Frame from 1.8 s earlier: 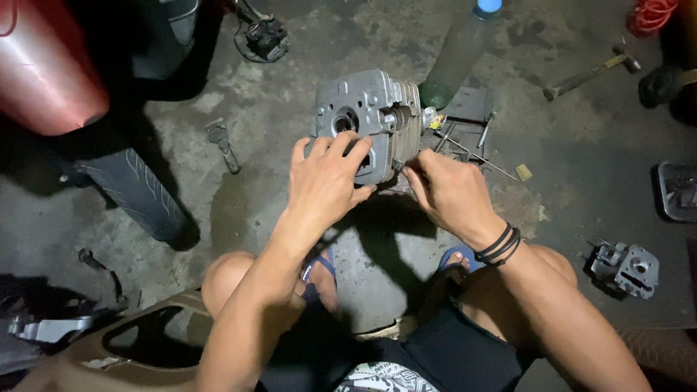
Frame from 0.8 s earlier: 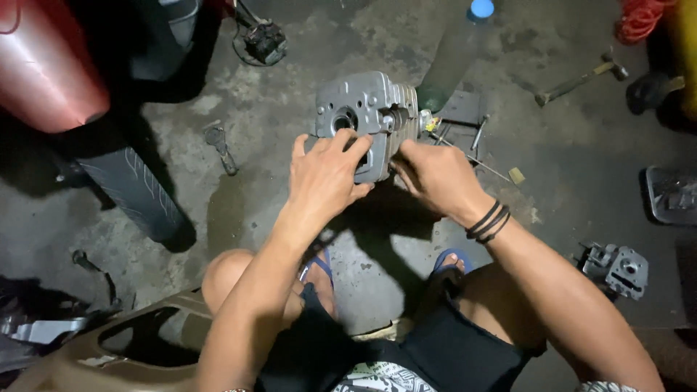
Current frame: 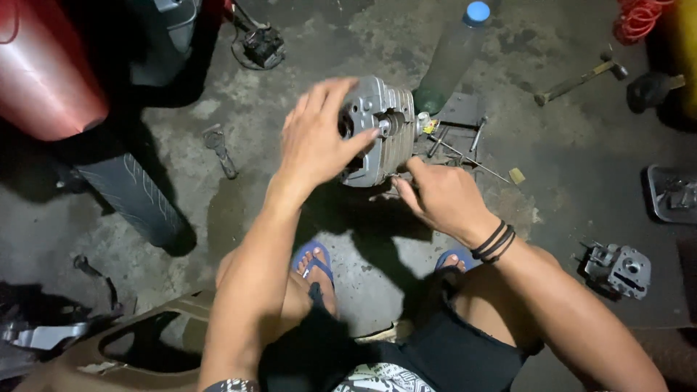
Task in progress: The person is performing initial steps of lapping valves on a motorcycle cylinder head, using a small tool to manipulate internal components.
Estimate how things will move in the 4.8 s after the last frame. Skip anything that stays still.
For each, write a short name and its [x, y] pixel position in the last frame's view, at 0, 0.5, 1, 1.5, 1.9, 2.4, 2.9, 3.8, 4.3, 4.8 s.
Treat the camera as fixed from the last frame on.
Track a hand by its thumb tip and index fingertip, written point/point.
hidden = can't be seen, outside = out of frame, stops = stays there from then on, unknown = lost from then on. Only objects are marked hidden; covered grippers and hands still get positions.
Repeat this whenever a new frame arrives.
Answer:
left hand: [375, 134]/[357, 81] [389, 127]/[376, 74] [388, 128]/[375, 74] [387, 127]/[376, 73] [395, 131]/[379, 72] [396, 130]/[378, 71] [396, 132]/[379, 73] [391, 128]/[375, 69] stops
right hand: [402, 185]/[414, 180] [402, 167]/[414, 182] [392, 168]/[416, 174] [403, 159]/[417, 169] [404, 163]/[404, 167] [403, 153]/[406, 155] [398, 144]/[409, 143] [400, 153]/[406, 160] [398, 167]/[398, 167] [391, 182]/[397, 185]

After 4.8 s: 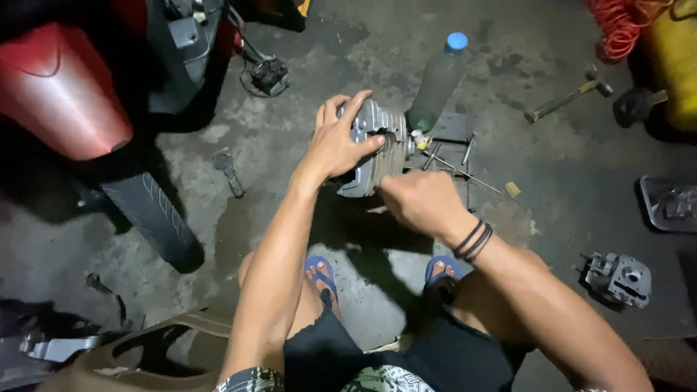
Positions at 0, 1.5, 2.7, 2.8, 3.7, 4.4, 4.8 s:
small metal scraper tool: hidden [395, 144] [410, 153] [411, 154] [372, 202] [382, 173] [383, 189]
left hand: [384, 144]/[369, 93] [380, 133]/[367, 97] [380, 130]/[366, 94] stops
right hand: [387, 193]/[392, 195] [403, 152]/[404, 146] [399, 191]/[402, 190] [412, 164]/[415, 164] [379, 208]/[384, 213] [384, 179]/[391, 188] [384, 198]/[384, 197]

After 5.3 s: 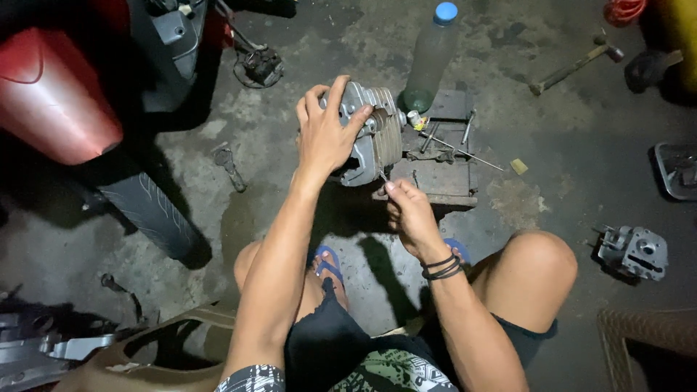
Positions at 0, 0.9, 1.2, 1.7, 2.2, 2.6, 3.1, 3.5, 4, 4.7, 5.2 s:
right hand: [388, 185]/[382, 194] [391, 190]/[389, 203] [392, 180]/[403, 201] [395, 180]/[402, 199] [393, 176]/[405, 196] [393, 174]/[388, 189] [380, 186]/[387, 192] [382, 177]/[378, 189] [385, 179]/[384, 195] [382, 181]/[387, 188] [380, 179]/[389, 187]

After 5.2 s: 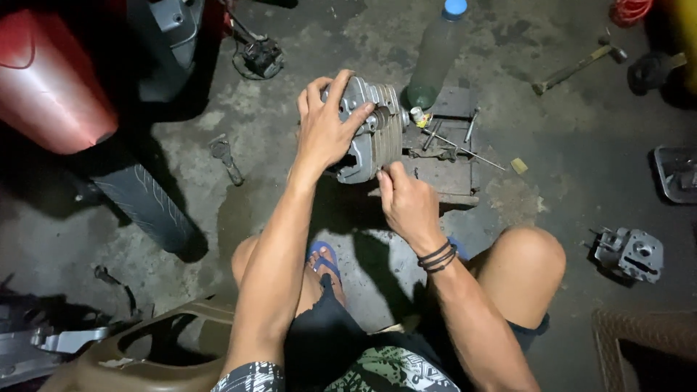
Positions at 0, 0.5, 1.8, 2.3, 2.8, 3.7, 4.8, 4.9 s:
right hand: [382, 176]/[391, 185] [380, 182]/[384, 185] [381, 176]/[386, 181] [380, 183]/[380, 182] [383, 185]/[384, 183] [386, 175]/[389, 175] [381, 160]/[385, 163] [383, 170]/[388, 174]

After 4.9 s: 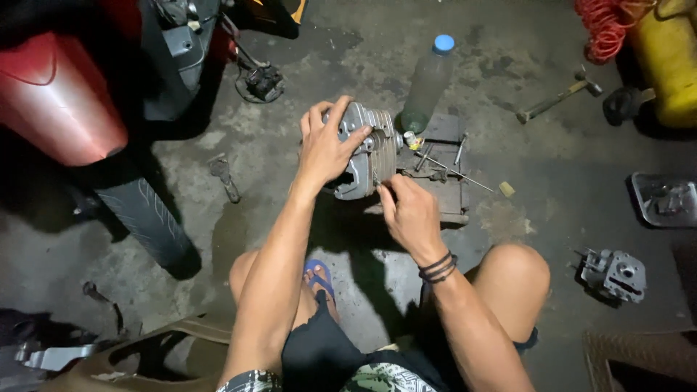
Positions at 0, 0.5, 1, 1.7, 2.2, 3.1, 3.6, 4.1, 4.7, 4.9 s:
small metal scraper tool: [378, 181] [377, 175] [377, 186] [378, 182] [378, 170] [376, 165] [376, 180] [378, 141] [378, 162] [376, 137]
right hand: [380, 188]/[385, 192] [378, 180]/[382, 181] [378, 192]/[387, 198] [381, 187]/[386, 193] [377, 175]/[386, 182] [377, 170]/[383, 175] [377, 185]/[388, 189] [384, 151]/[394, 157] [382, 172]/[388, 170] [377, 146]/[384, 144]

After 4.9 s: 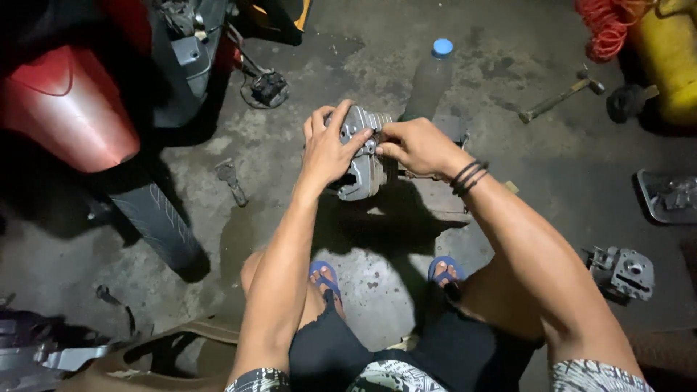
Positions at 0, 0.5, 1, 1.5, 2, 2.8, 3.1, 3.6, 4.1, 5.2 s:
large finned cylinder head: [352, 151] [355, 151] [361, 161] [367, 166] [361, 154] [354, 149] stops
small metal scraper tool: [378, 138] [404, 123] [439, 144] [464, 177] [471, 200] [388, 162] [379, 166] [386, 164] [383, 164] [380, 196]
left hand: [371, 132]/[350, 103] [370, 133]/[350, 103] [368, 135]/[352, 106] [366, 170]/[342, 126] [339, 178]/[316, 143] [356, 207]/[341, 159] [354, 204]/[339, 158] [366, 199]/[345, 155] stops
right hand: [379, 147]/[386, 145] [407, 122]/[416, 127] [449, 152]/[451, 146] [473, 187]/[471, 184] [470, 207]/[470, 205] [396, 169]/[397, 163] [383, 177]/[385, 169] [393, 170]/[394, 166] [389, 174]/[390, 172] [387, 200]/[387, 198]

